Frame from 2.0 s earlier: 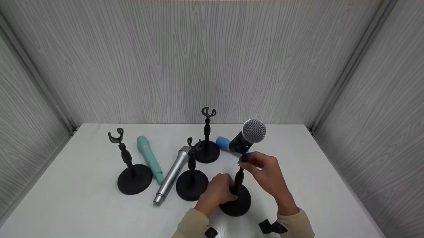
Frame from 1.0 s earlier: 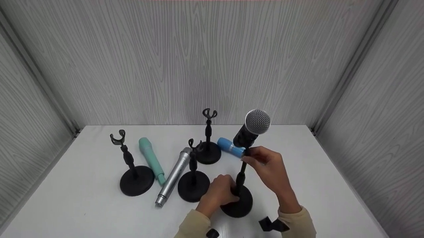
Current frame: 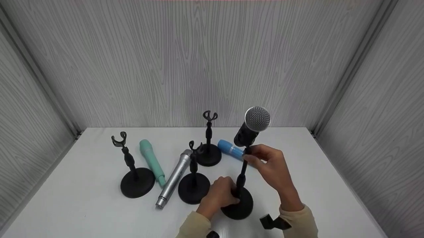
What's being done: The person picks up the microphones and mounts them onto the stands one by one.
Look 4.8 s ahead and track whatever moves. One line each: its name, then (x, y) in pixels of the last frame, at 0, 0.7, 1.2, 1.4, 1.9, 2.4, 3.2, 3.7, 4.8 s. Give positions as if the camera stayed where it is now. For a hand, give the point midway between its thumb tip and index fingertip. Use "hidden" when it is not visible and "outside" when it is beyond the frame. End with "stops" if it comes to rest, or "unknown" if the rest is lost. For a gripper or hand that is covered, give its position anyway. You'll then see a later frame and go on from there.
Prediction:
left hand: (235, 193) (236, 193) (239, 179) (241, 177) stops

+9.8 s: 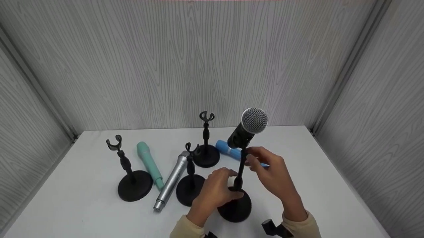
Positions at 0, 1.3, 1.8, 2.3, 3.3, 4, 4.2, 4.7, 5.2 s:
black microphone stand: (238, 184) (238, 184) (248, 183) (265, 181) (291, 176) (302, 169) (304, 166) (307, 161) (306, 161)
black microphone with silver mesh head: (247, 128) (248, 128) (259, 129) (281, 128) (314, 123) (326, 118) (327, 115) (329, 112) (330, 111)
left hand: (237, 180) (225, 200) (233, 200) (250, 202) (272, 195) (282, 188) (283, 185) (286, 181) (286, 181)
right hand: (243, 152) (238, 198) (245, 198) (261, 197) (284, 193) (294, 185) (295, 182) (300, 176) (299, 178)

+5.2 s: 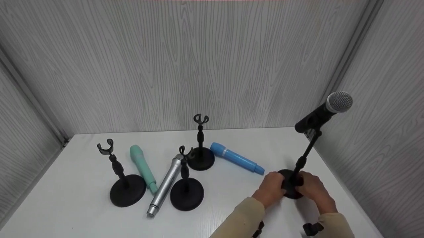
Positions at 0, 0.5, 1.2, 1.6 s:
left hand: (281, 183) (269, 180) (229, 190) (212, 196)
right hand: (294, 180) (286, 184) (252, 170) (244, 161)

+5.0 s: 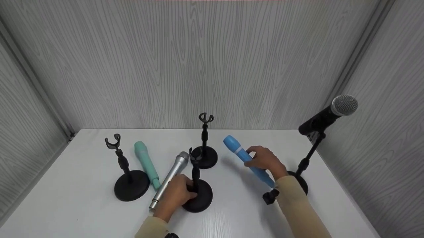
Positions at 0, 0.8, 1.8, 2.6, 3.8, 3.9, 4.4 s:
blue microphone: (248, 161) (238, 162) (231, 162) (231, 160) (211, 140) (211, 140) (205, 141)
black microphone stand: (196, 178) (200, 185) stops
left hand: (192, 187) (196, 193) stops
right hand: (243, 156) (232, 157) (227, 159) (226, 158) (205, 137) (204, 137) (198, 138)

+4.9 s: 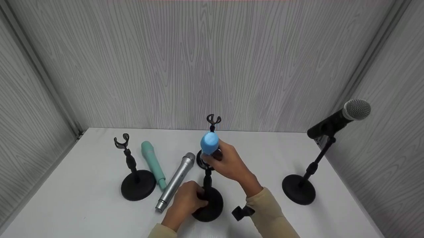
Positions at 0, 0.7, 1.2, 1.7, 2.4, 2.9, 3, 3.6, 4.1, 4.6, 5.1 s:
right hand: (199, 148) (197, 153) (197, 158) (202, 156) (208, 177) (205, 178) stops

